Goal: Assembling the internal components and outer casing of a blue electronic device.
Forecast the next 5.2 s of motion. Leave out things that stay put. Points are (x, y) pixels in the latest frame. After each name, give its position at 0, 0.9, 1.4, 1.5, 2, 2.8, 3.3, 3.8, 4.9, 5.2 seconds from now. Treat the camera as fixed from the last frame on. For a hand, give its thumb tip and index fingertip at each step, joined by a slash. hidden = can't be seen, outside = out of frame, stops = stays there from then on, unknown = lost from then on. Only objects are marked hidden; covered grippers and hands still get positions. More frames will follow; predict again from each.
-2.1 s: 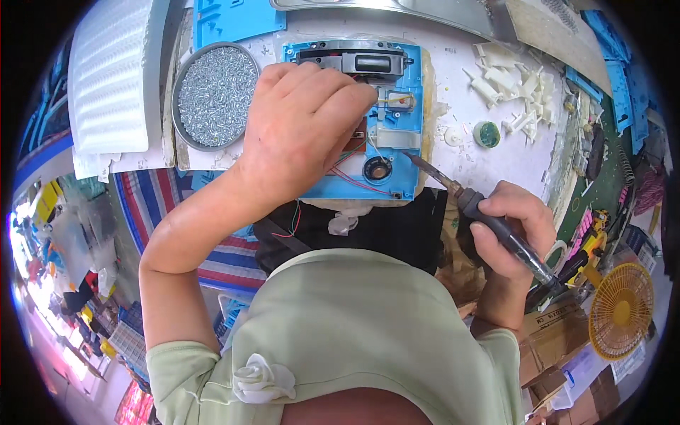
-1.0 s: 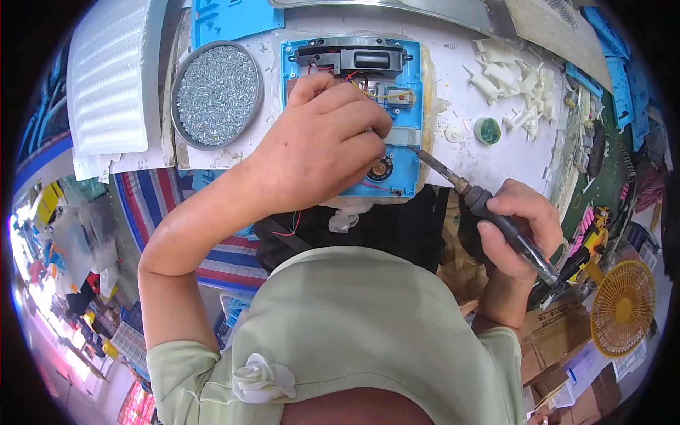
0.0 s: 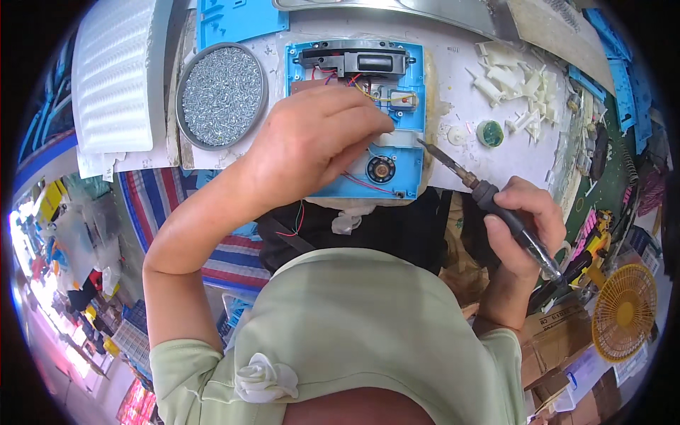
black soldering iron: (493, 204) (497, 209) (467, 215) (465, 214) (459, 212) (478, 217) (527, 227) (633, 264) (636, 187) (636, 187)
left hand: (362, 134)/(379, 125) (364, 159)/(382, 147) (369, 158)/(380, 149) (371, 158)/(382, 148) (373, 162)/(381, 147) (370, 160)/(378, 148) (351, 164)/(368, 150) (345, 157)/(366, 145) (339, 151)/(352, 140) (348, 155)/(372, 145)
right hand: (484, 216)/(502, 193) (482, 218)/(501, 195) (464, 229)/(478, 208) (462, 228)/(475, 207) (458, 224)/(471, 205) (475, 228)/(491, 205) (503, 232)/(525, 209) (633, 226)/(634, 229) (383, 183)/(404, 173) (385, 174)/(401, 173)

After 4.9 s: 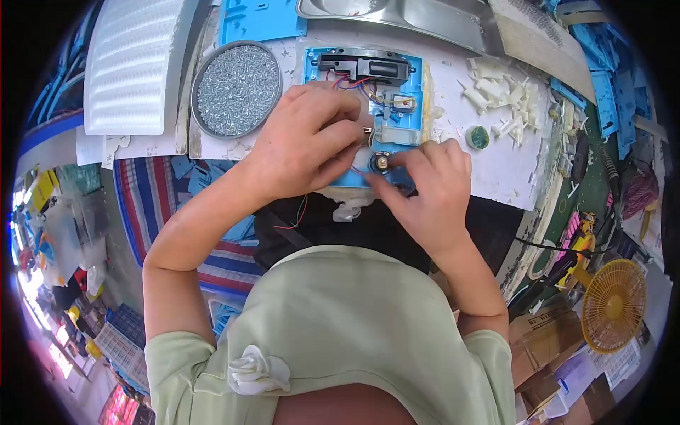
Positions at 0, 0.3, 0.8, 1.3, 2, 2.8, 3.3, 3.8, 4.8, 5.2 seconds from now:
left hand: (345, 147)/(359, 134) (352, 151)/(375, 140) (351, 150)/(375, 140) (340, 159)/(373, 144) (375, 126)/(398, 109) (381, 119)/(386, 98) (379, 98)/(387, 86) (387, 109)/(392, 102) (429, 222)/(460, 175) (345, 44)/(373, 43)
right hand: (381, 178)/(402, 168) (384, 170)/(399, 168) (391, 174)/(402, 167) (388, 171)/(396, 164) (413, 105)/(431, 109) (414, 115)/(428, 111) (416, 99)/(429, 91) (596, 106)/(601, 98) unknown

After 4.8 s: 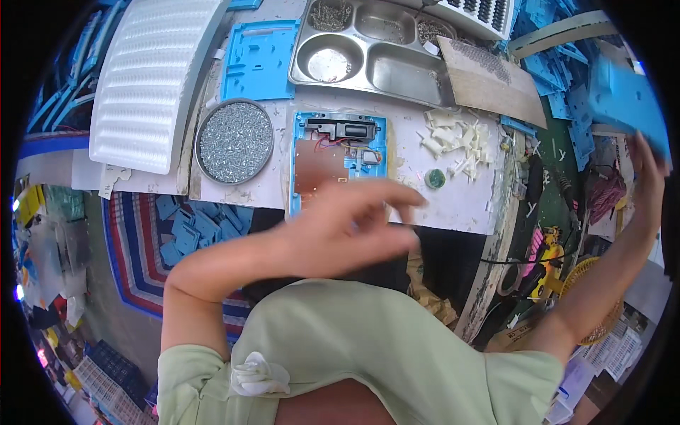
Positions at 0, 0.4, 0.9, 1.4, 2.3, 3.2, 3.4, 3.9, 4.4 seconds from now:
blue plastic back cover: (627, 101) (356, 116) (347, 171) (337, 167) (329, 170) stops
left hand: (393, 247)/(414, 209) (328, 120)/(346, 114) (331, 159)/(316, 106) (322, 156)/(306, 111) (297, 223)/(294, 156) (239, 149)/(229, 149) (241, 142)/(230, 146) (224, 133)/(222, 136) (227, 132)/(220, 140)
right hand: (641, 137)/(642, 128) (418, 219)/(425, 132) (386, 191)/(399, 158) (383, 183)/(384, 158) (370, 218)/(372, 168) (261, 129)/(262, 121) (251, 115)/(257, 104) (399, 103)/(395, 109) (387, 116)/(389, 116)

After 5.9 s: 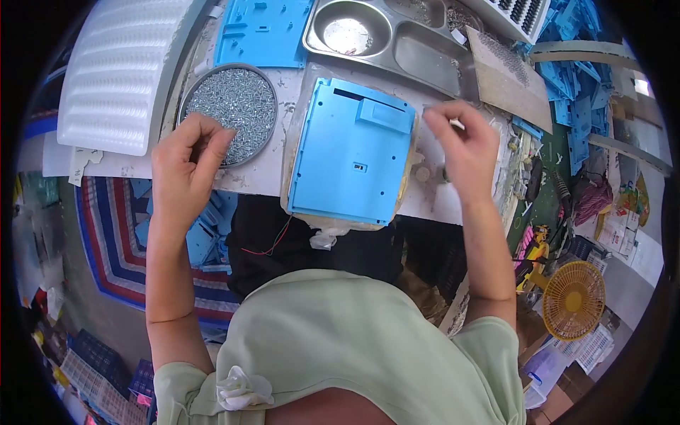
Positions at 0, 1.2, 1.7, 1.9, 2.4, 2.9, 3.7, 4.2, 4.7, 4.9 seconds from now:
gray electric screwdriver: outside outside outside hidden hidden hidden (536, 159) (551, 178) (554, 194) (544, 194)
left hand: (228, 132)/(220, 140) (322, 144)/(324, 169) (295, 121)/(282, 129) (296, 117)/(292, 113) (307, 115)/(303, 108) (311, 107)/(313, 100) (309, 108)/(313, 97) (370, 168)/(370, 161) (380, 170)/(390, 153) (379, 192)/(387, 176)
right hand: (421, 118)/(423, 115) (332, 174)/(345, 162) (370, 161)/(378, 150) (402, 190)/(405, 182) (391, 195)/(391, 188) (425, 179)/(431, 155) (504, 152)/(489, 119) (545, 183)/(525, 139) (565, 221)/(554, 173) (567, 238)/(560, 186)

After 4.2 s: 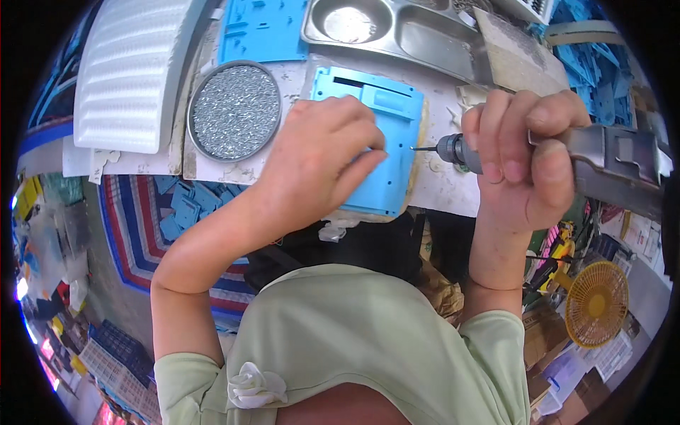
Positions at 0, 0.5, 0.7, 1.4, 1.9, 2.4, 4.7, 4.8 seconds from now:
gray electric screwdriver: (568, 161) (573, 171) (555, 162) (526, 126) (497, 153) (516, 249) (529, 257) (532, 260)
left hand: (377, 156)/(376, 149) (390, 159)/(399, 141) (388, 182)/(395, 165) (360, 191)/(362, 164) (357, 198)/(356, 171) (234, 89)/(230, 87) (390, 193)/(398, 175) (390, 199)/(395, 186)
right hand: (560, 164)/(531, 112) (584, 212)/(569, 152) (586, 232)/(576, 167) (580, 266)/(584, 178) (551, 293)/(564, 211) (548, 289)/(543, 230) (542, 314)/(540, 257) (542, 323)/(541, 266)

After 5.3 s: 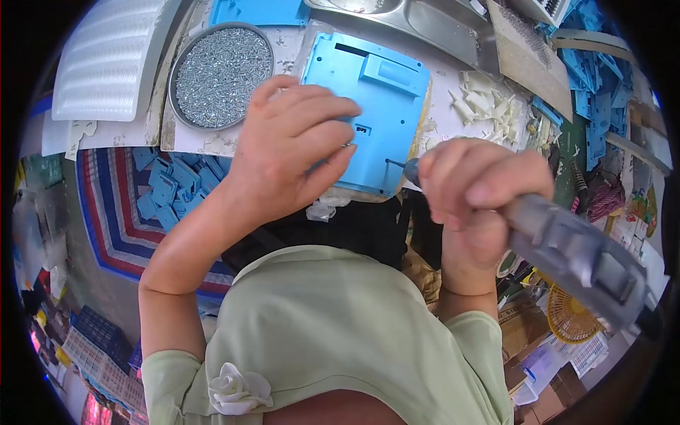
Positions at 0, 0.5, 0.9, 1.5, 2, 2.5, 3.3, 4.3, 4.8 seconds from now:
gray electric screwdriver: (531, 226) (536, 175) (552, 61) (549, 94) (476, 20) outside outside outside outside
left hand: (342, 144)/(338, 138) (344, 141)/(349, 133) (342, 144)/(348, 134) (342, 128)/(345, 121) (309, 117)/(301, 101) (239, 73)/(228, 79) (280, 105)/(273, 96) (334, 129)/(332, 120) (334, 124)/(332, 116)
right hand: (480, 235)/(480, 197) (444, 150)/(480, 139) (497, 31)/(507, 42) (622, 245)/(563, 96) (608, 109)/(475, 1) outside outside outside outside

